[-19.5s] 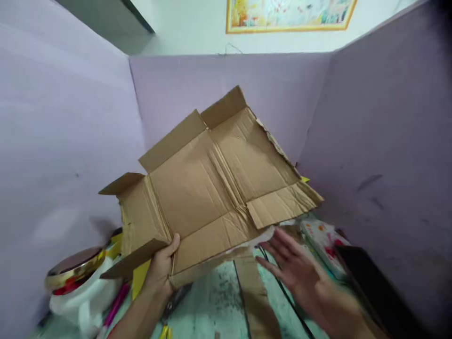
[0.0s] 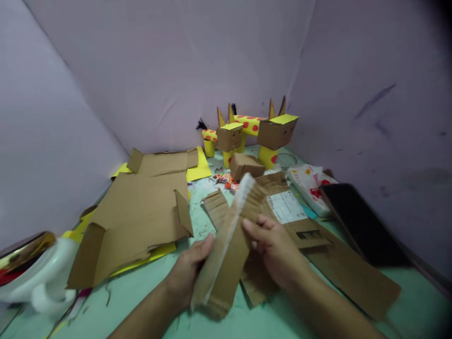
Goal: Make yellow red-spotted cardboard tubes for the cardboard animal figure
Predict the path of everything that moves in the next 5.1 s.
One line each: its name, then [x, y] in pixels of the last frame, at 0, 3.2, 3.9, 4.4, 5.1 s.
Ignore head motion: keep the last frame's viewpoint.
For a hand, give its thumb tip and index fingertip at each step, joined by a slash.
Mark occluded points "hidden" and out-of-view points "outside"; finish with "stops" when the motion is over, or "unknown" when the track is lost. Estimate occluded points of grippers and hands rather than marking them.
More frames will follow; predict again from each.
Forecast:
cardboard strip with white tape: [230, 247] hidden [228, 236] [219, 239] [248, 213]
scissors with yellow and red handles: hidden [160, 224] [199, 238] [178, 226] [186, 248]
left hand: [214, 235]/[237, 255] [171, 222]/[180, 218] [215, 247]/[204, 228] [202, 226]/[196, 216] [204, 250]/[197, 233]

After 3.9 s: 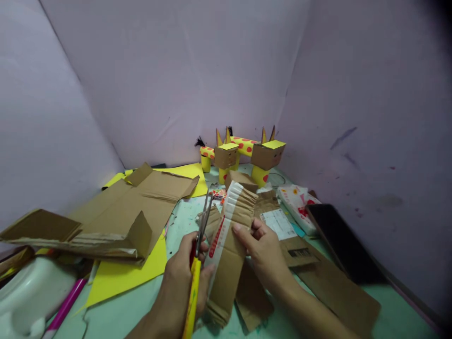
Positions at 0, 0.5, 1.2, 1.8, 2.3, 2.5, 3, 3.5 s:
cardboard strip with white tape: [227, 252] [219, 255] [245, 230] [234, 230] [291, 200] [283, 203] [268, 209] [267, 211]
scissors with yellow and red handles: [198, 254] [179, 241] [185, 266] [182, 257] [192, 263] [195, 265] [192, 268] [193, 269]
left hand: [213, 264]/[203, 245] [204, 242]/[195, 231] [203, 268]/[196, 249] [197, 250]/[195, 252] unknown
right hand: [234, 222]/[234, 219] [223, 255]/[215, 238] [239, 227]/[239, 224] [220, 255]/[220, 239] [266, 207]/[269, 197] [256, 218]/[260, 205] [242, 232]/[246, 224] [242, 231]/[245, 221]

